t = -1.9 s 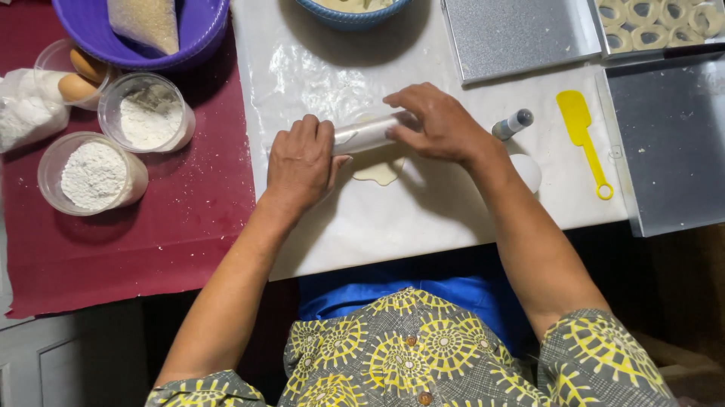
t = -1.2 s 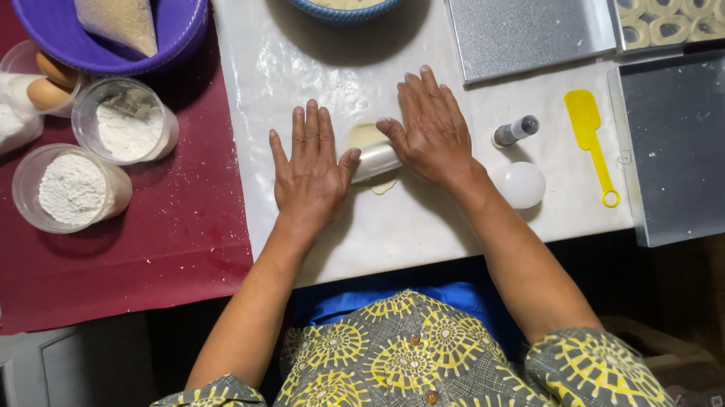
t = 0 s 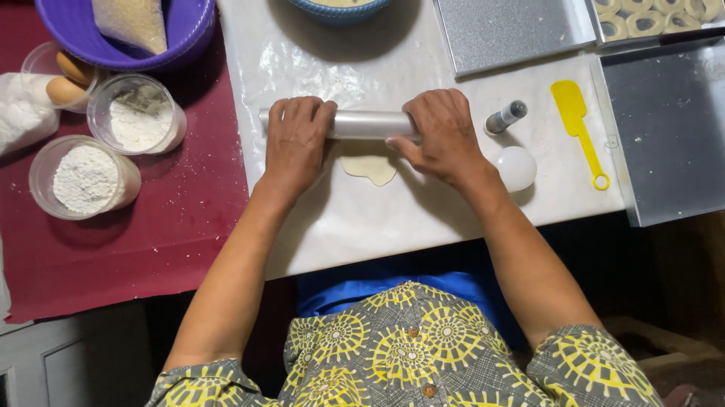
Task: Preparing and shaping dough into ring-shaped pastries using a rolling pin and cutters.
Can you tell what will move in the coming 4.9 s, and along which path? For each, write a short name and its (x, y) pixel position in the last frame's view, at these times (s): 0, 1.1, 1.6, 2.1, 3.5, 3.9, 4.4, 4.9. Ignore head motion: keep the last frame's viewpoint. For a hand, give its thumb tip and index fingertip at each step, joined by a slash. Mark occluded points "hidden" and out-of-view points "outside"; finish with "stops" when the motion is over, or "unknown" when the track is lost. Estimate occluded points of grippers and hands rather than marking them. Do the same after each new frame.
plastic-wrapped rolling pin: (360, 124) (357, 177) (358, 203) (255, 111) (217, 133) stops
white plastic cup cutter: (514, 168) (514, 168) (514, 168) (514, 168) (385, 147) (371, 149) stops
left hand: (332, 140)/(334, 107) (356, 200)/(335, 152) (326, 214)/(335, 187) (265, 166)/(237, 160) (347, 145)/(328, 111) (348, 146)/(330, 113) (347, 146)/(330, 114) (341, 143)/(331, 113)
right hand: (394, 141)/(409, 114) (387, 197)/(416, 143) (400, 239)/(414, 191) (421, 222)/(420, 197) (390, 174)/(390, 116) (381, 176)/(375, 121) (381, 176)/(376, 122) (393, 160)/(364, 113)

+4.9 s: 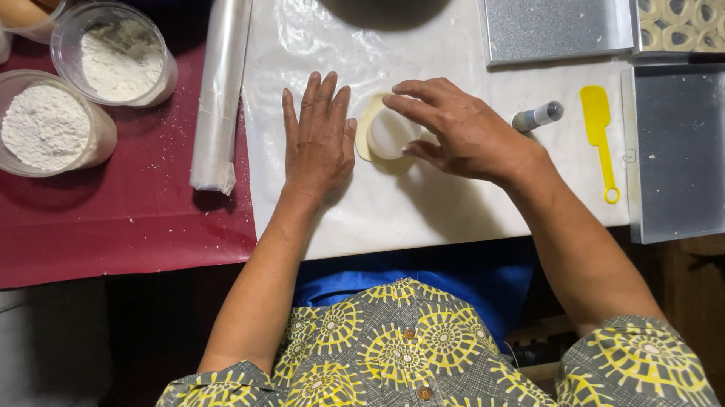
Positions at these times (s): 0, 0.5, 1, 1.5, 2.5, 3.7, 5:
right hand: (408, 147)/(387, 92) (407, 164)/(372, 115) (404, 166)/(378, 113) (394, 162)/(390, 107) (400, 158)/(369, 109) (377, 161)/(406, 121) (375, 163)/(397, 111)

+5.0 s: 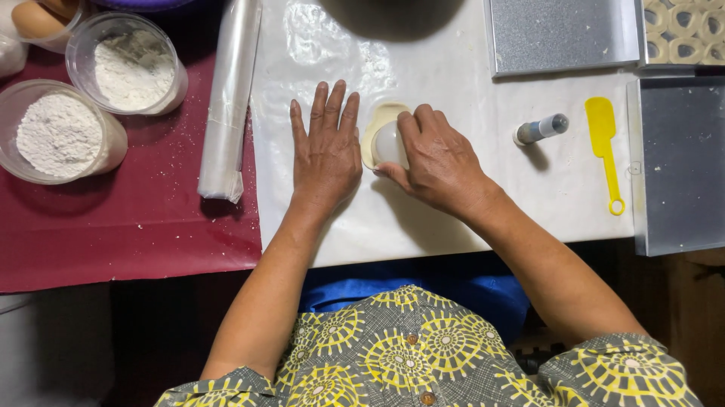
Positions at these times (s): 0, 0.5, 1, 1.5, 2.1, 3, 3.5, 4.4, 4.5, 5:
white plastic cup cutter: (393, 146) (395, 145) (392, 147) (397, 147) (530, 183) (551, 180) stops
small gray cylindrical cutter: (540, 129) (540, 129) (540, 129) (540, 129) (540, 129) (542, 124) (422, 135) (398, 140) stops
right hand: (381, 173)/(402, 121) (384, 176)/(389, 107) (413, 169)/(375, 121) (416, 168)/(378, 124) (527, 205)/(538, 154) (541, 129)/(552, 100) (423, 142)/(423, 113) (406, 147)/(395, 115) (406, 147)/(396, 115) (399, 147)/(397, 125)

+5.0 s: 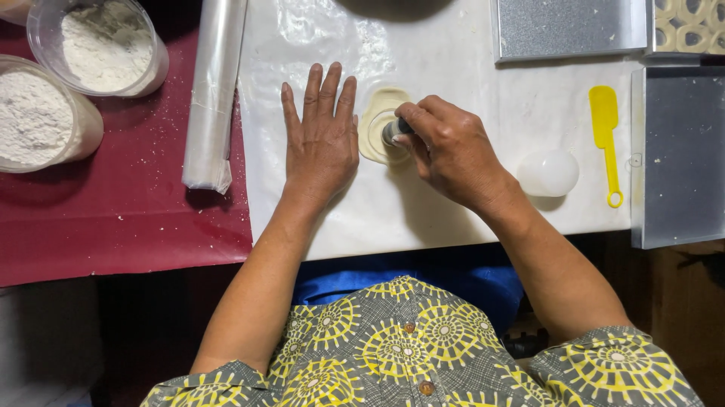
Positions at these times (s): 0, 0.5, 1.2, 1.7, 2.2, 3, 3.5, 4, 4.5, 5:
small gray cylindrical cutter: (397, 131) (394, 132) (393, 135) (400, 130) (429, 122) (486, 122) (529, 123) stops
flattened dough sheet: (376, 127) (376, 127) (376, 127) (376, 127) (376, 127) (376, 127) (399, 133) (412, 173) (400, 175) (400, 182)
left hand: (352, 121)/(349, 79) (352, 120)/(350, 79) (353, 119)/(349, 77) (353, 121)/(349, 79) (355, 123)/(350, 82) (354, 121)/(368, 91) (363, 111)/(370, 84) (377, 178)/(382, 166) (367, 180)/(368, 137) (372, 200)/(382, 185)
right hand: (398, 135)/(396, 113) (401, 136)/(396, 117) (401, 139)/(389, 118) (395, 134)/(401, 116) (436, 126)/(425, 99) (447, 104)/(443, 99) (411, 102)/(414, 97) (410, 194)/(417, 185) (398, 188)/(400, 180) (392, 137)/(396, 132)

